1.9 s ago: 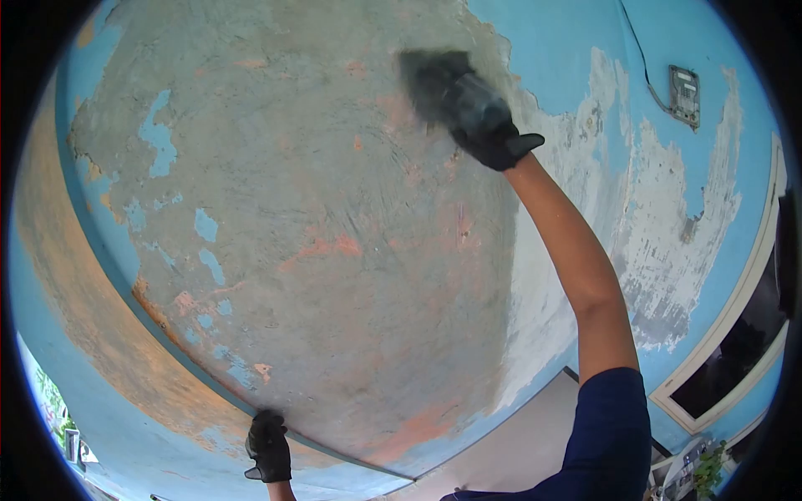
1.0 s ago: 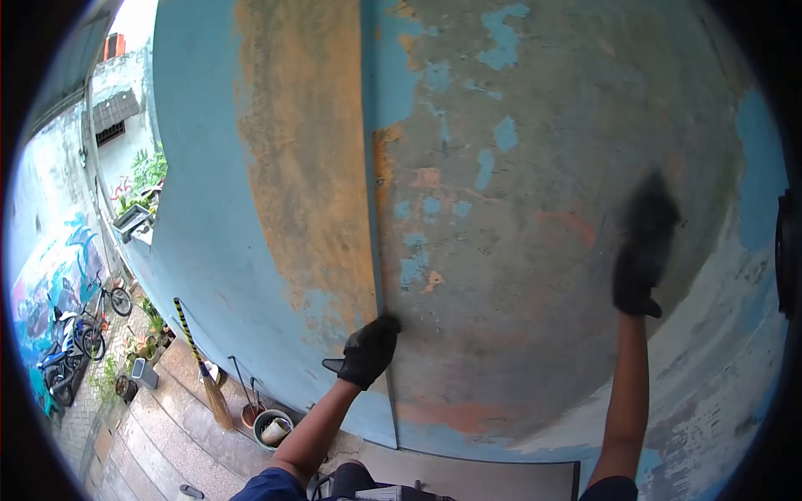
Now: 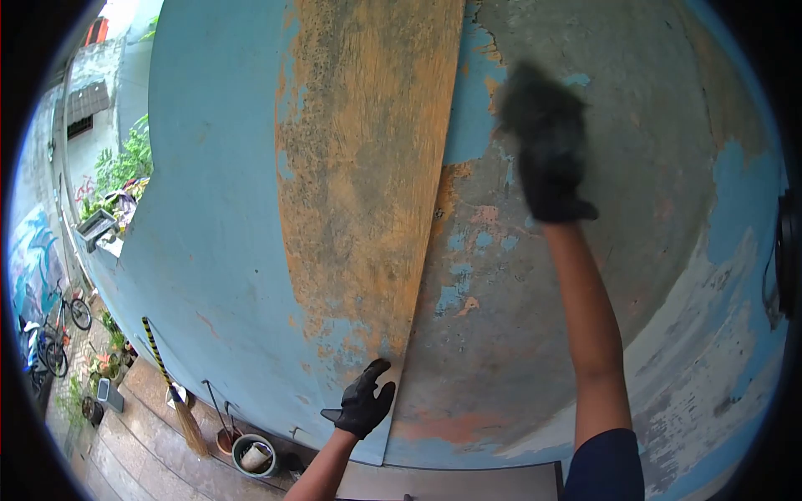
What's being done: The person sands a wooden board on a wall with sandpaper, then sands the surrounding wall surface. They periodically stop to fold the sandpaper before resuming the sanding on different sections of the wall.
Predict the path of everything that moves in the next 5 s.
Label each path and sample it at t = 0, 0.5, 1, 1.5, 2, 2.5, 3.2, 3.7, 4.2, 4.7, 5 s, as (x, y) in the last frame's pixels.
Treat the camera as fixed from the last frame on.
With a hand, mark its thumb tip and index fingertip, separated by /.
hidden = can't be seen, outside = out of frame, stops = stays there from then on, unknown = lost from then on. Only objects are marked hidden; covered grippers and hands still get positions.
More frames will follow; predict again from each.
dark gray folded sandpaper: (536, 105) (510, 173) (485, 210) (505, 203) (501, 190) (515, 170) (482, 178) (433, 414) (461, 164) (491, 177) (473, 290)
left hand: (393, 386)/(389, 366) (353, 384)/(349, 359) (355, 391)/(345, 358) (413, 336)/(385, 285) unknown
right hand: (527, 139)/(530, 113) (506, 196)/(498, 168) (499, 224)/(492, 190) (499, 226)/(494, 190) (494, 220)/(490, 184) (506, 209)/(502, 174) (487, 210)/(476, 174) (451, 421)/(444, 402) (548, 361)/(557, 327) (533, 327)/(579, 301) (534, 326)/(579, 301)

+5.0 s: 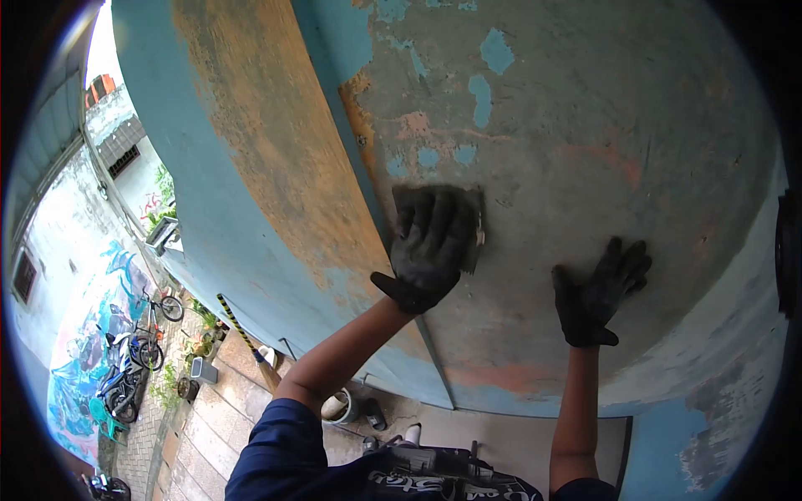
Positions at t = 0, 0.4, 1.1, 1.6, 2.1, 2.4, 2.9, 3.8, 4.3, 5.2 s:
dark gray folded sandpaper: (440, 225) (446, 265) (427, 198) (465, 304) (468, 284) (406, 61) (432, 269) (517, 371) (537, 267) (577, 279)
left hand: (444, 209)/(447, 167) (459, 254)/(457, 216) (461, 198)/(445, 166) (483, 295)/(488, 270) (484, 271)/(488, 245) (444, 59)/(437, 6) (459, 267)/(445, 235) (504, 401)/(526, 374) (413, 250)/(356, 212) (402, 244)/(360, 217)

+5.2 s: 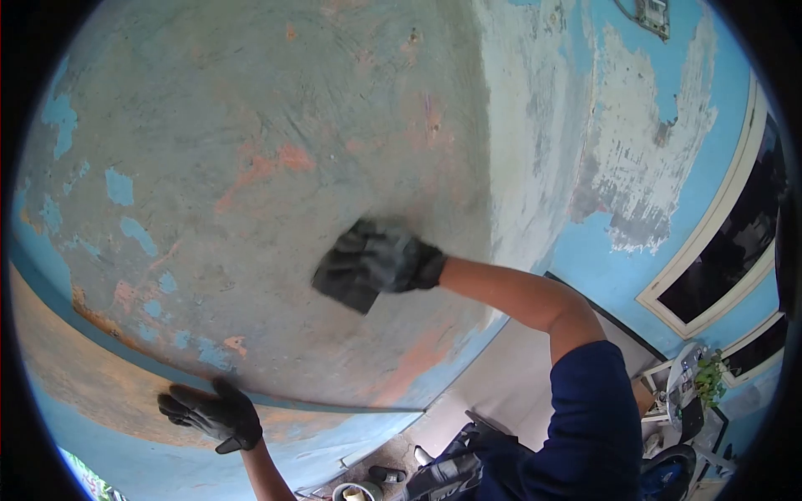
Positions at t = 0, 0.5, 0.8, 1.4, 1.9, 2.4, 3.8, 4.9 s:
dark gray folded sandpaper: (352, 271) (442, 125) (374, 206) (331, 129) outside outside outside outside
right hand: (354, 242)/(341, 218) (465, 139)/(426, 117) (408, 152)/(407, 111) (354, 106)/(336, 69) (382, 8)/outside outside outside outside

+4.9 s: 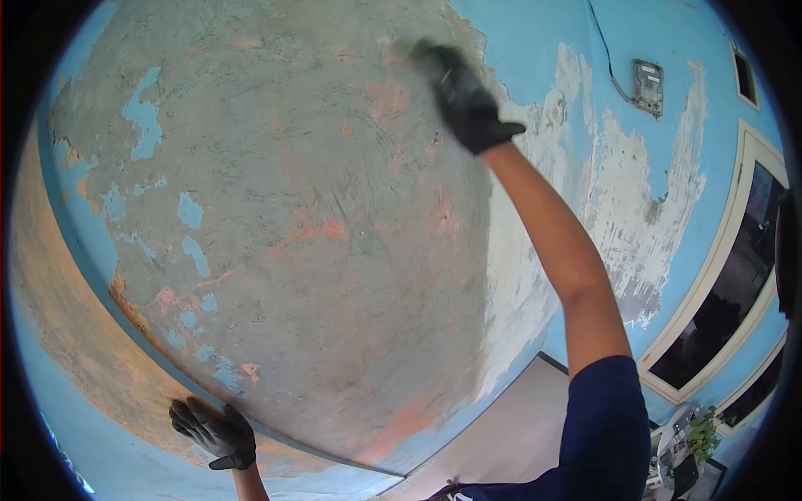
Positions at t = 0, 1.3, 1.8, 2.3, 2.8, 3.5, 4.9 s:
dark gray folded sandpaper: (432, 65) (461, 221) (453, 389) (426, 400) (401, 479) (403, 433) (384, 238)
left hand: (222, 402)/(186, 396) (242, 414)/(198, 408) (425, 412)/(428, 415) (410, 429)/(405, 431) (383, 462)/(387, 437) (379, 423)/(380, 422) (260, 417)/(197, 422)
right hand: (439, 81)/(430, 51) (472, 251)/(469, 221) (466, 417)/(461, 364) (445, 431)/(427, 416) (428, 488)/(424, 474) (406, 441)/(405, 421) (427, 196)/(412, 182)

